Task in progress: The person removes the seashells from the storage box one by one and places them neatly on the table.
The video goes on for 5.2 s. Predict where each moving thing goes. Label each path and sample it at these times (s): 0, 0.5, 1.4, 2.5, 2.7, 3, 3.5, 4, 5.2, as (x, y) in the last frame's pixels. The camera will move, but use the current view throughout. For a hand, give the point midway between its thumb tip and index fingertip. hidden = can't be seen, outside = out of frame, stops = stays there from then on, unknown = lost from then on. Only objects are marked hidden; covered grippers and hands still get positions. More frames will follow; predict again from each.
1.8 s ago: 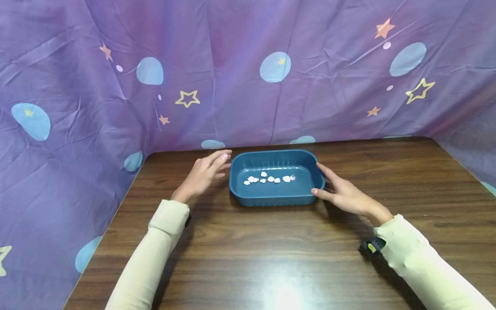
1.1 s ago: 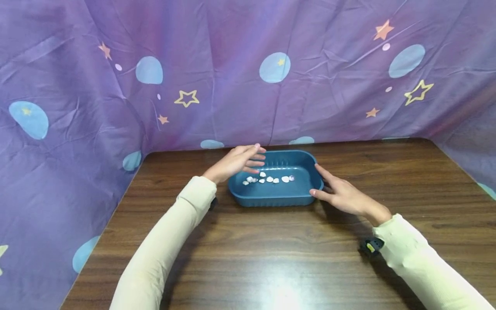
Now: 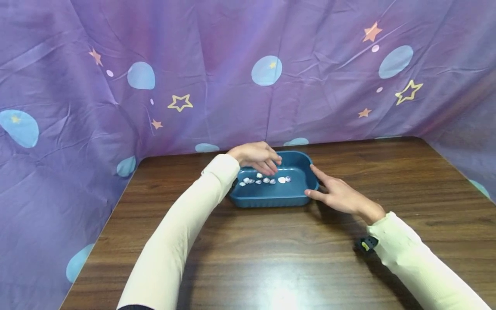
purple-tinted seashell: (288, 179) (288, 179) (288, 179) (289, 179) (289, 178) (289, 176) (286, 177) (275, 181) (235, 227)
left hand: (286, 161) (291, 168) (294, 174) (296, 177) (295, 176) (296, 175) (292, 175) (282, 180) (244, 223)

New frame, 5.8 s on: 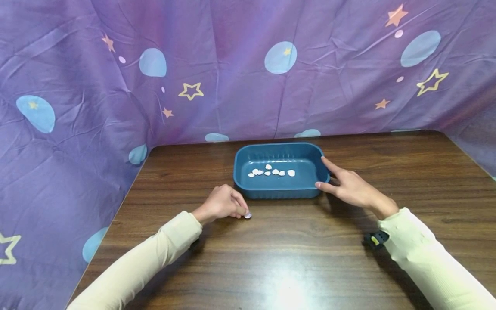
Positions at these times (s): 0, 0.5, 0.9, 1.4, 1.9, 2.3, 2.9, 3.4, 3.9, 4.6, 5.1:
left hand: (256, 212) (259, 211) (257, 211) (253, 203) (264, 168) (276, 163) (286, 163) (293, 161) (302, 167) (301, 173) (299, 175)

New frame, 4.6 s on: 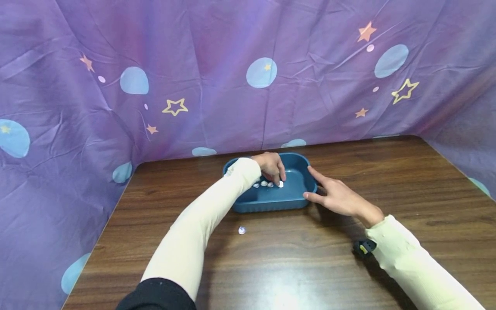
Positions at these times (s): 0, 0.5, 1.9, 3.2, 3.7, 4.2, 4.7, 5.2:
larger white seashell: (281, 184) (281, 185) (270, 175) (250, 214) (250, 229) stops
left hand: (288, 182) (286, 184) (279, 176) (260, 212) (258, 227) (263, 224) stops

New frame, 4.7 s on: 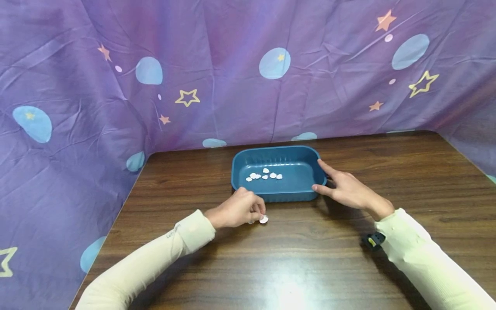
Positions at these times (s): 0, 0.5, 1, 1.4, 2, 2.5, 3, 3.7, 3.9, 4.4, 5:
white seashell: (253, 176) (253, 176) (253, 176) (253, 176) (253, 176) (253, 176) (253, 177) (263, 174) (266, 177) (276, 196) (279, 219)
left hand: (271, 215) (269, 214) (267, 185) (264, 168) (261, 170) (259, 174) (259, 173) (267, 172) (271, 174) (283, 191) (287, 215)

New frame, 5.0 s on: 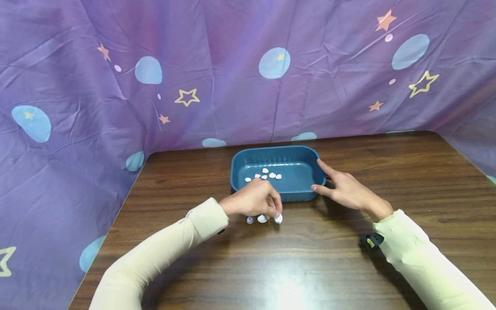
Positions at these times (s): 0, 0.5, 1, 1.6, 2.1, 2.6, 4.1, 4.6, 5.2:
left hand: (286, 215) (282, 217) (280, 212) (276, 193) (263, 166) (255, 170) (256, 175) (253, 174) (254, 170)

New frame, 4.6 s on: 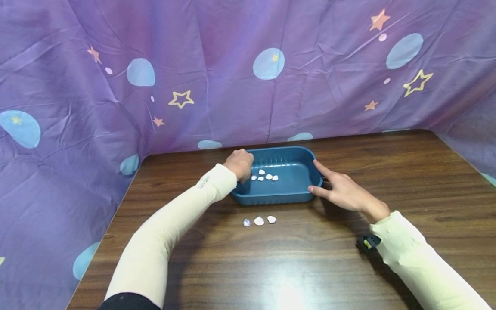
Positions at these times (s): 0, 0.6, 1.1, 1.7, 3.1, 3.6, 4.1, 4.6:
small white seashell: hidden hidden (249, 175) (241, 193) (246, 234) stops
left hand: (250, 175) (251, 171) (254, 174) (249, 191) (252, 226) (259, 182) (262, 164) (262, 168)

